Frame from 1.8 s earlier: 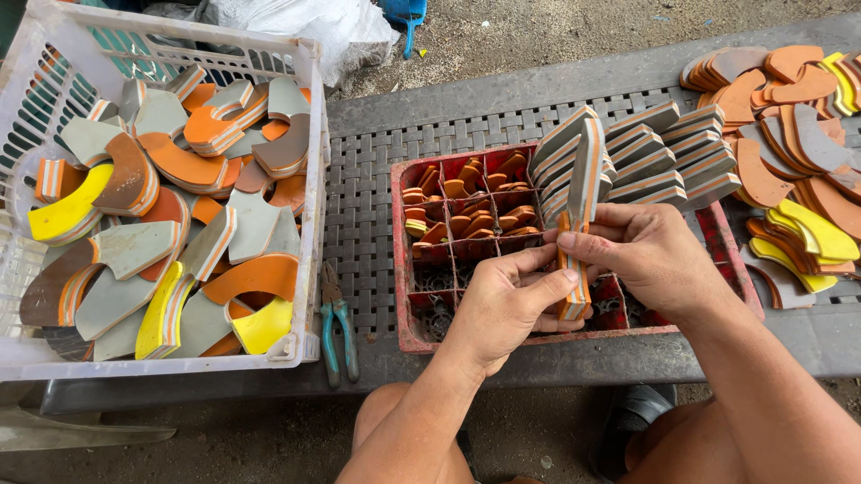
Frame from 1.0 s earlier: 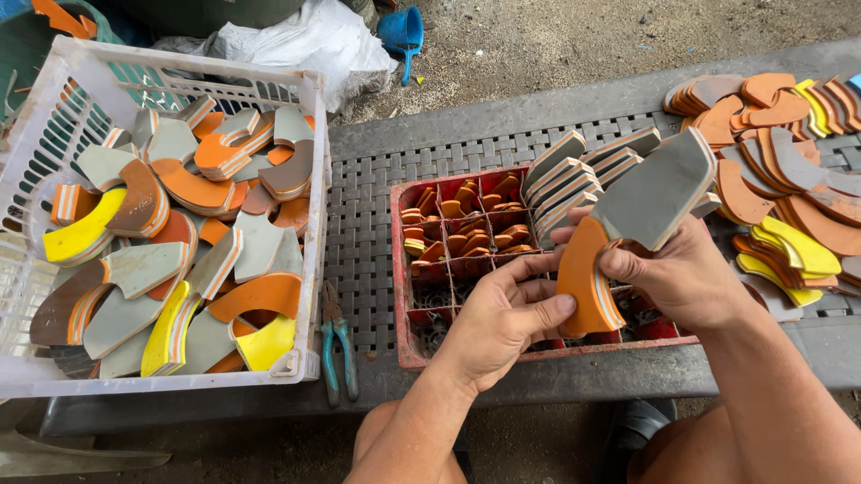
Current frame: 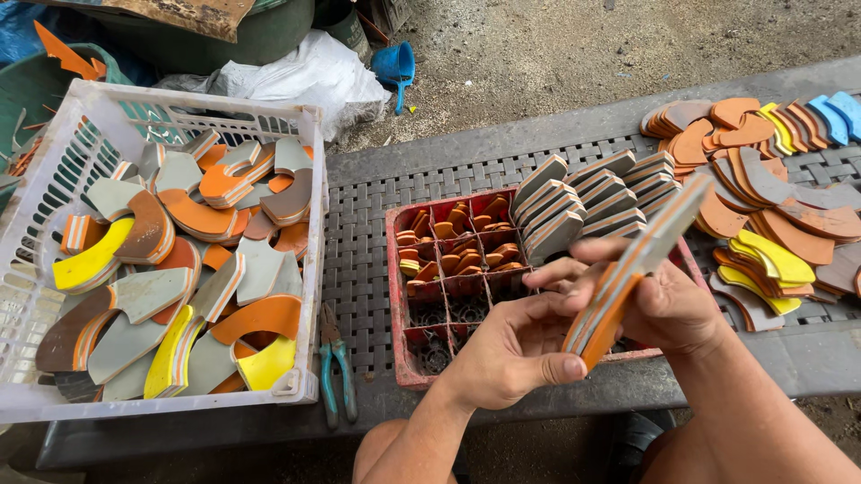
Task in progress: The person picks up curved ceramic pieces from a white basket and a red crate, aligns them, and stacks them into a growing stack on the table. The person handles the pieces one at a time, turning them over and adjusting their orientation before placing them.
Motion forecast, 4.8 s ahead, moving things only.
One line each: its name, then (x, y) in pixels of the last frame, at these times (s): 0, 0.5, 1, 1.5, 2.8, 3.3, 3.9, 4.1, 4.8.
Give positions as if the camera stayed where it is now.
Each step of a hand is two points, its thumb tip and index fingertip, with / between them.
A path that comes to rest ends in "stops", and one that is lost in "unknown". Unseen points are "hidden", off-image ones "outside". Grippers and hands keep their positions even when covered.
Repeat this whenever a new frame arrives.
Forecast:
gray layered piece with orange curved handle: (635, 273) (567, 232) (564, 235) (561, 234) (622, 248) (562, 275) (532, 317) (538, 315) (509, 264)
left hand: (577, 367)/(592, 308) (578, 326)/(557, 270) (570, 320)/(549, 265) (572, 307)/(538, 287) (570, 301)/(572, 278) (500, 263)/(552, 266) (547, 307)/(563, 332) (546, 311)/(562, 330) (488, 264)/(509, 287)
right hand: (651, 291)/(578, 258) (589, 256)/(588, 248) (580, 254)/(591, 249) (573, 264)/(570, 240) (572, 259)/(552, 245) (531, 299)/(526, 268) (573, 264)/(524, 289) (556, 257)/(524, 293) (670, 186)/(630, 225)

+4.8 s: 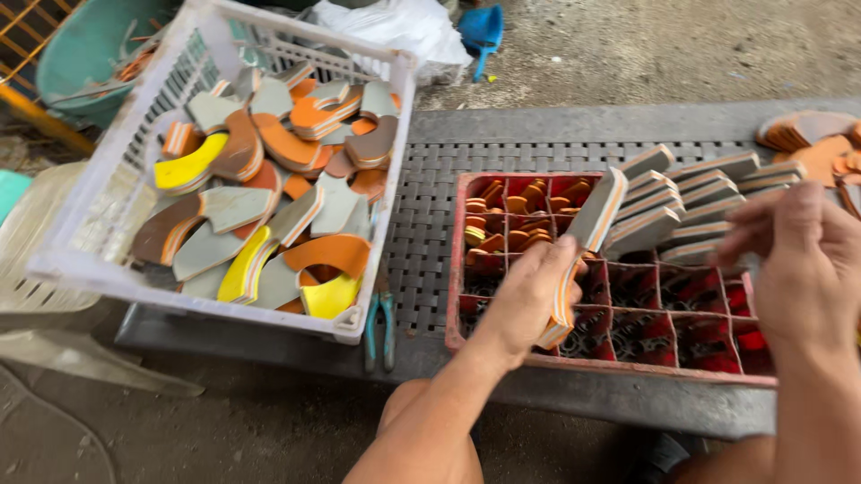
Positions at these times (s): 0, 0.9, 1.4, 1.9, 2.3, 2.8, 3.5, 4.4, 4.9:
gray layered piece with orange curved handle: (585, 242) (372, 142) (234, 77) stops
gray layered curved piece: (792, 236) (792, 236) (788, 232) (822, 215) (742, 244) (515, 177) (508, 178) (510, 176) (516, 186)
left hand: (570, 235)/(582, 265) (392, 54)/(365, 41) (625, 292)/(604, 292) (625, 332)/(602, 315) (657, 300)/(632, 231) (514, 206)/(505, 181) (505, 212)/(496, 186) (509, 213)/(501, 191) (517, 225)/(517, 208)
right hand: (801, 188)/(732, 225) (804, 240)/(795, 267) (767, 234)/(779, 240) outside/(856, 207) (771, 254)/(774, 278) (590, 229)/(589, 214) (610, 225)/(600, 220) (585, 235)/(575, 225) (636, 205)/(646, 198)

